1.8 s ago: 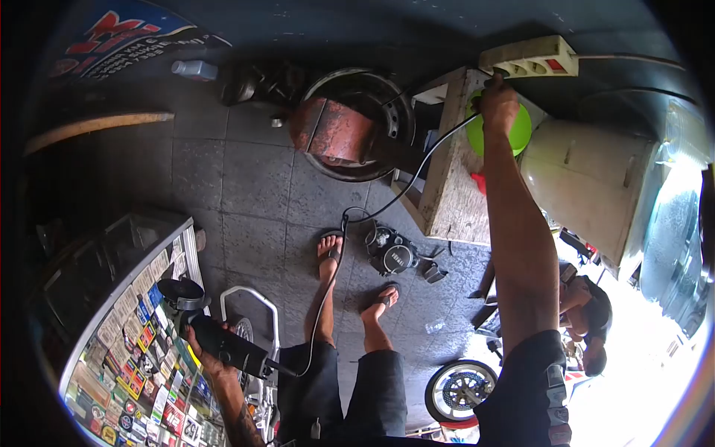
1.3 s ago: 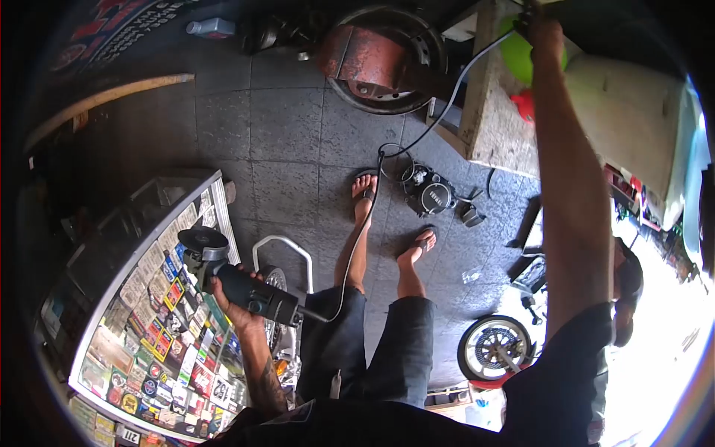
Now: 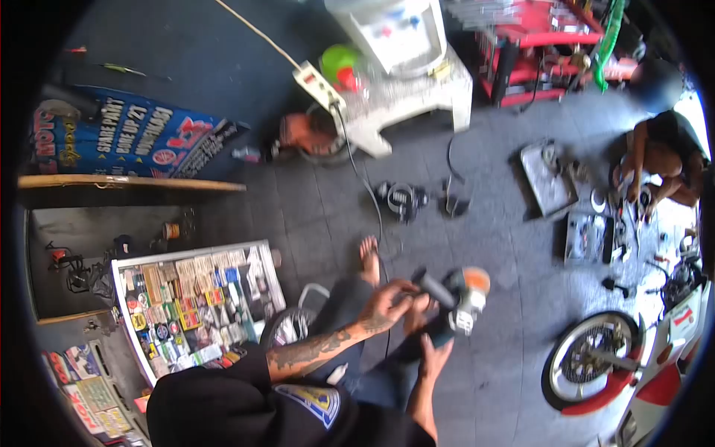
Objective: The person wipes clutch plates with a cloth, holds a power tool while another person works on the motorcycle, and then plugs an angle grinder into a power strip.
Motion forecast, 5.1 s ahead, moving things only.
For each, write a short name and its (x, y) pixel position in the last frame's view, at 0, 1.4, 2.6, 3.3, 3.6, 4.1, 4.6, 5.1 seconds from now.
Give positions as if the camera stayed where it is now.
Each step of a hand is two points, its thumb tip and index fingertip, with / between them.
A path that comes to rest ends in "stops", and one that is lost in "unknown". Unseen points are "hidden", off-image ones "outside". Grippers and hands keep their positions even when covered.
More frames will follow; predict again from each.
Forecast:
angle grinder: (449, 320) outside (506, 420) (515, 421) (565, 428) (626, 339) (638, 110) (576, 55)
cream power strip: (318, 87) (281, 75) (319, 108) (425, 180) (424, 184) (546, 49) (453, 10) outside
left hand: (413, 299)/(415, 285) (285, 174)/(298, 185) (361, 253)/(368, 260) (439, 340)/(444, 319) outside unknown
right hand: (421, 335)/(442, 324) (520, 445)/(522, 427) (489, 426)/(501, 404) (499, 433)/(508, 402) (537, 410)/(540, 378) (615, 349)/(611, 317) (631, 104)/(621, 107) (570, 48)/(572, 58)

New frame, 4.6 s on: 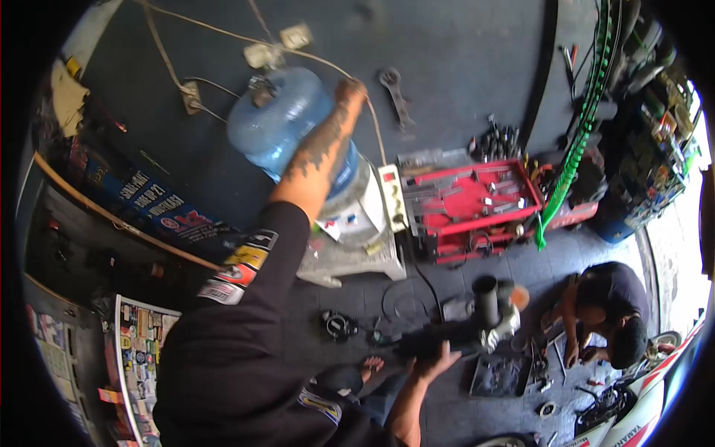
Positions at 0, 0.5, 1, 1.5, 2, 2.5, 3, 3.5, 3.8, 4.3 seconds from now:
angle grinder: (460, 335) (452, 270) (445, 260) (466, 309) (499, 417) outside outside (482, 445) (498, 404) (505, 304)
cream power strip: (392, 198) (382, 177) (382, 167) stops
left hand: (360, 83)/(363, 90) (341, 92)/(341, 98) (403, 227)/(402, 234) (415, 251)/(416, 255) (405, 250)/(403, 251) (410, 242)/(404, 240) (408, 262)/(398, 257) (452, 407)/(457, 388) (485, 420)/(489, 403) (493, 316)/(498, 299)
right hand: (440, 337)/(450, 329) (439, 271)/(453, 269) (434, 259)/(445, 261) (455, 305)/(467, 309) (500, 414)/(503, 417) outside outside outside/(485, 435) (490, 414)/(490, 404) (475, 383)/(483, 375)

